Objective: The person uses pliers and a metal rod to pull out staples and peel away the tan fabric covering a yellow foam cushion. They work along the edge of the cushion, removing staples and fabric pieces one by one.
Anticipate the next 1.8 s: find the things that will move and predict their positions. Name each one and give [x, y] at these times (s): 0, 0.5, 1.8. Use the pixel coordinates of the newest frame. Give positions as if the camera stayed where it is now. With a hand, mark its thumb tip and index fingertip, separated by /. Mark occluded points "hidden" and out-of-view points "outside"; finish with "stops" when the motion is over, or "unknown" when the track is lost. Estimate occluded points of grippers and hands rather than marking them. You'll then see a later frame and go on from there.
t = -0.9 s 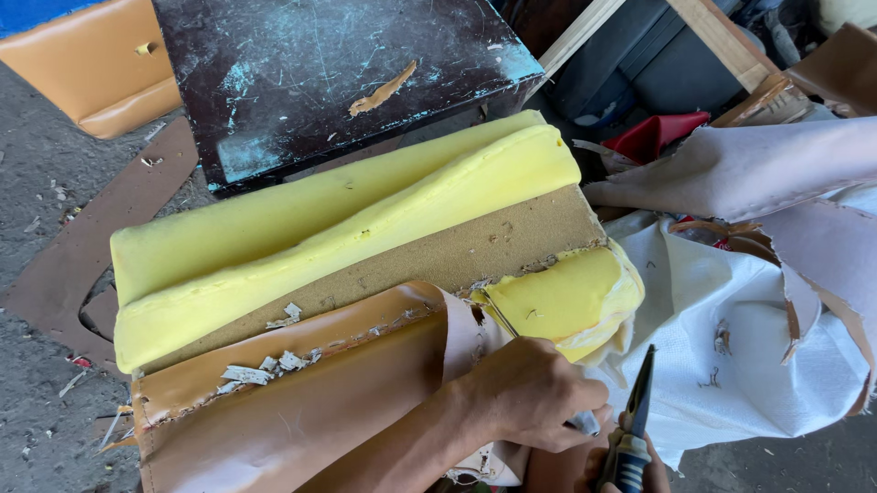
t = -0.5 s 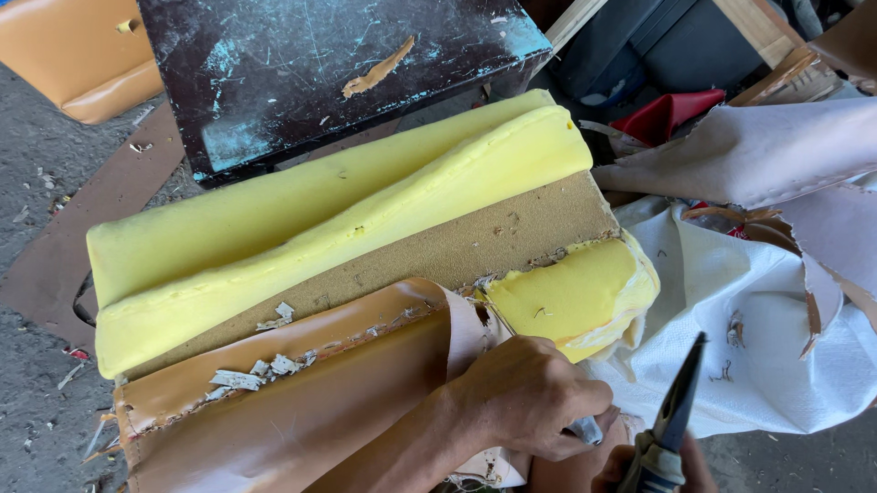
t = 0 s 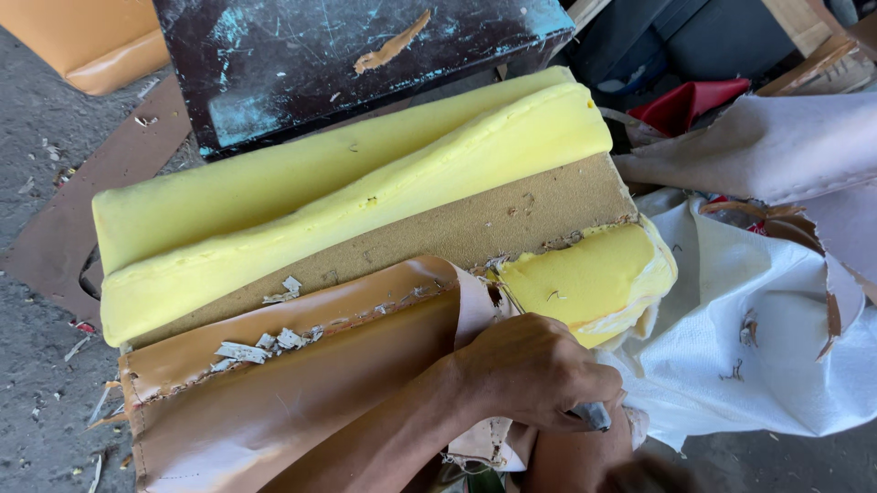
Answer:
metal rod tool with handle: [548, 359] [539, 344] [409, 275]
left hand: [607, 417]/[583, 393] [599, 407]/[567, 389] [514, 352]/[515, 323]
right hand: [614, 478]/[681, 429] [572, 474]/[648, 420] [622, 340]/[601, 261]

